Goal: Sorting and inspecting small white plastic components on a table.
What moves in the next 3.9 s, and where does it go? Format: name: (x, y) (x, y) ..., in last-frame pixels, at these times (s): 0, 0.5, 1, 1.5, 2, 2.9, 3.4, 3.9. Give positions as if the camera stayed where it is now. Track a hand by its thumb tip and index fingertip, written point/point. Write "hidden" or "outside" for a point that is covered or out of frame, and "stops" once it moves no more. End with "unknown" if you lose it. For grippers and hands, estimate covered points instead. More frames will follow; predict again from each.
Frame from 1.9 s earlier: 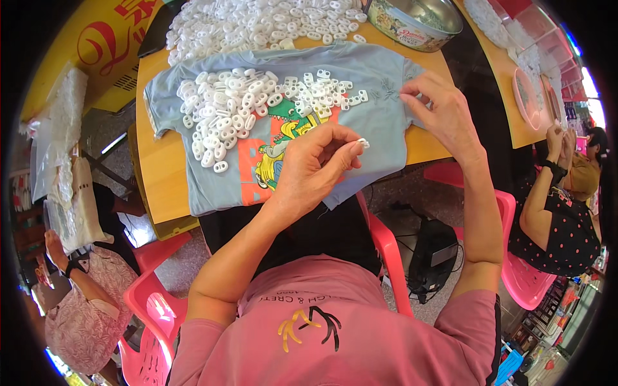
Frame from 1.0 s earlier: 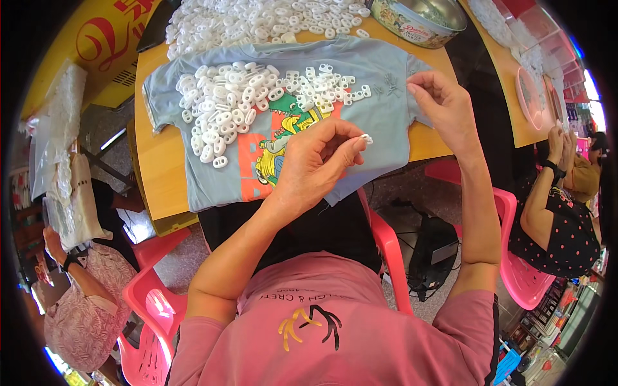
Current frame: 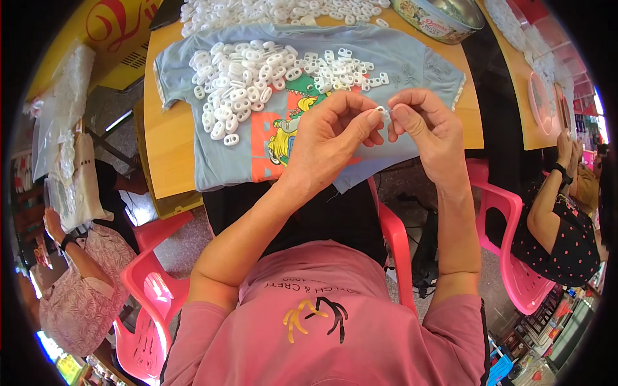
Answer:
small white plastic insert: (381, 113) (391, 121) (391, 126) (388, 125) (386, 126) (372, 116) (367, 113) (370, 131)
left hand: (378, 115)/(378, 112) (385, 123)/(384, 121) (385, 129)/(380, 130) (384, 128)/(377, 126) (384, 128)/(377, 126) (368, 118)/(365, 122) (364, 113)/(365, 116) (366, 136)/(366, 137)
right hand: (399, 108)/(392, 102) (406, 120)/(401, 89) (404, 125)/(402, 82) (403, 125)/(400, 81) (398, 124)/(396, 80) (389, 118)/(383, 105) (377, 115)/(376, 114) (386, 132)/(384, 128)

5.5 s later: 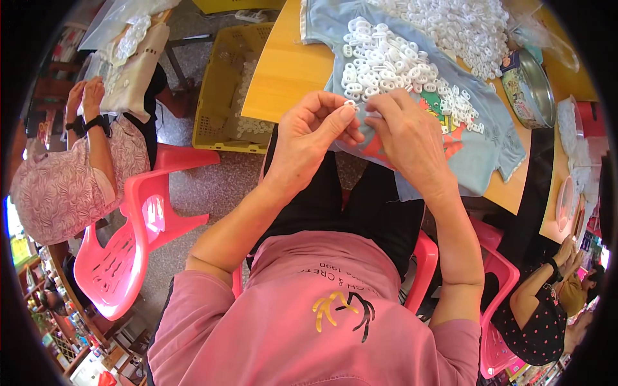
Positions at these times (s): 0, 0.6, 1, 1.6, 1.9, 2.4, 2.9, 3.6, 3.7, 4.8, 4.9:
small white plastic insert: (351, 105) (412, 112) (422, 116) (424, 116) (424, 119) (427, 127) hidden hidden hidden hidden hidden
white oval plastic shell: hidden (432, 111) (434, 114) (436, 116) (434, 116) (435, 126) (402, 143) hidden hidden hidden hidden
small white plastic insert: hidden hidden hidden hidden hidden hidden hidden (439, 128) (439, 127) (463, 154) (461, 158)
left hand: (349, 109)/(351, 108) (413, 114)/(409, 118) (425, 119)/(420, 121) (430, 118)/(424, 120) (427, 121)/(420, 127) (422, 133)/(425, 121) (400, 159)/(420, 154) (214, 84)/(205, 78) (214, 86)/(197, 79) (458, 160)/(455, 154) (457, 162)/(455, 158)
right hand: (377, 119)/(377, 107) (441, 119)/(435, 104) (442, 123)/(439, 107) (445, 125)/(442, 109) (440, 126)/(438, 109) (444, 132)/(441, 105) (408, 154)/(417, 96) (446, 134)/(447, 127) (446, 134)/(447, 126) (472, 161)/(471, 152) (473, 162)/(473, 151)

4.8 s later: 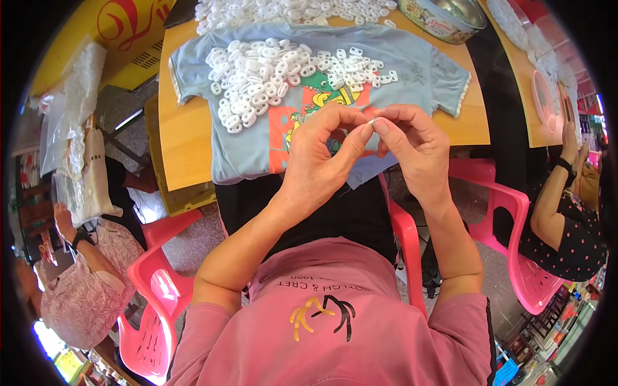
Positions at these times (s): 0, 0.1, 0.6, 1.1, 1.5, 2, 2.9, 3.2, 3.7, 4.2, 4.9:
small white plastic insert: (371, 122) (372, 126) (386, 138) (379, 130) (378, 125) (379, 121) (384, 123) (383, 121) (368, 110) (371, 117) (353, 120)
left hand: (368, 131)/(365, 125) (369, 134)/(368, 128) (383, 143)/(378, 143) (374, 131)/(371, 132) (374, 123)/(373, 126) (375, 121)/(375, 122) (379, 127)/(370, 130) (376, 125)/(369, 128) (366, 116)/(361, 121) (366, 118)/(359, 125) (348, 120)/(346, 124)
right hand: (383, 124)/(379, 113) (387, 123)/(381, 111) (401, 131)/(398, 115) (412, 81)/(406, 71) (414, 82)/(414, 75) (399, 115)/(391, 112) (392, 115)/(389, 119) (393, 114)/(390, 120) (381, 112)/(378, 114) (379, 116)/(385, 112) (361, 118)/(361, 116)

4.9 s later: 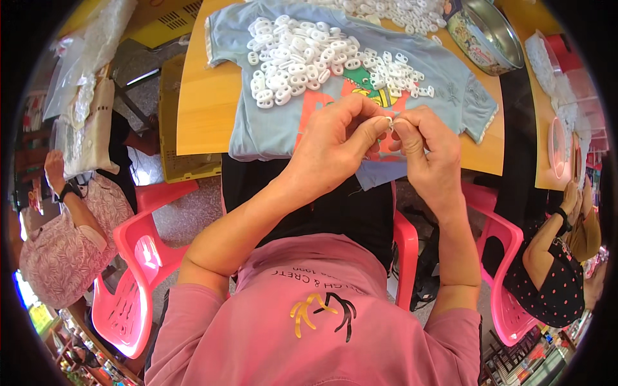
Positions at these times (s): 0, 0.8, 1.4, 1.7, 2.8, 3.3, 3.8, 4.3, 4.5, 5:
small white plastic insert: (390, 123) (343, 99) (381, 104) (384, 108) (387, 107) (378, 103) (368, 116) hidden hidden hidden
white oval plastic shell: (352, 64) (358, 68) (392, 100) (395, 99) (397, 104) (384, 101) (376, 112) (340, 133) (328, 132) (148, 111)
left hand: (387, 121)/(382, 125) (337, 103)/(338, 107) (375, 104)/(376, 104) (377, 108)/(378, 108) (382, 110)/(376, 109) (377, 108)/(372, 112) (363, 116)/(376, 104) (330, 142)/(367, 136) (321, 141)/(356, 137) (141, 112)/(151, 90)
right hand: (399, 123)/(399, 121) (363, 75)/(364, 62) (399, 103)/(392, 90) (402, 109)/(397, 90) (404, 115)/(401, 94) (395, 109)/(392, 91) (397, 114)/(382, 90) (356, 139)/(362, 81) (345, 141)/(354, 83) (424, 96)/(422, 83)

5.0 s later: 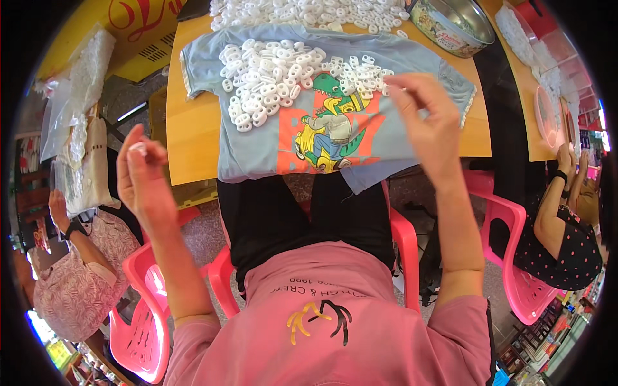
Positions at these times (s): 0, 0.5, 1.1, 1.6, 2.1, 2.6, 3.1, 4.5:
small white plastic insert: (400, 86) (400, 85) (387, 126) (393, 135) (392, 132) (390, 122) (389, 127) (402, 190)
left hand: (131, 151)/(138, 129) (148, 165)/(140, 164) (378, 138)/(380, 130) (391, 137)/(387, 138) (389, 131)/(385, 134) (385, 120)/(383, 127) (382, 122)/(380, 128) (395, 193)/(393, 184)
right hand: (394, 93)/(390, 80) (411, 86)/(411, 77) (396, 128)/(392, 124) (401, 142)/(402, 138) (416, 90)/(421, 86) (418, 81)/(421, 74) (416, 97)/(412, 87) (432, 117)/(433, 107)

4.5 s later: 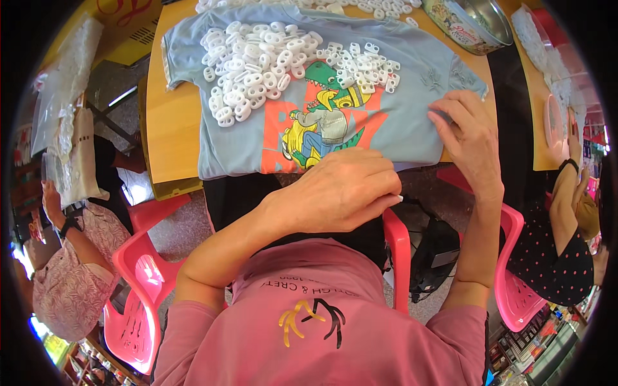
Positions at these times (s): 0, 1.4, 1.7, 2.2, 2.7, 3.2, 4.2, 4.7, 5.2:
small white plastic insert: (400, 198) (388, 129) (389, 130) (390, 130) (387, 126) (384, 122) (386, 125) (376, 140) (321, 138)
left hand: (392, 200)/(390, 192) (384, 130)/(382, 131) (385, 127)/(382, 128) (385, 127)/(381, 127) (383, 125)/(380, 126) (380, 119)/(376, 122) (383, 123)/(379, 127) (361, 136)/(362, 139) (308, 139)/(312, 138)
right hand: (439, 117)/(441, 107) (415, 111)/(407, 97) (408, 123)/(397, 114) (412, 121)/(400, 114) (401, 122)/(394, 117) (397, 120)/(392, 110) (388, 124)/(393, 126) (360, 69)/(359, 66) (310, 71)/(313, 60)

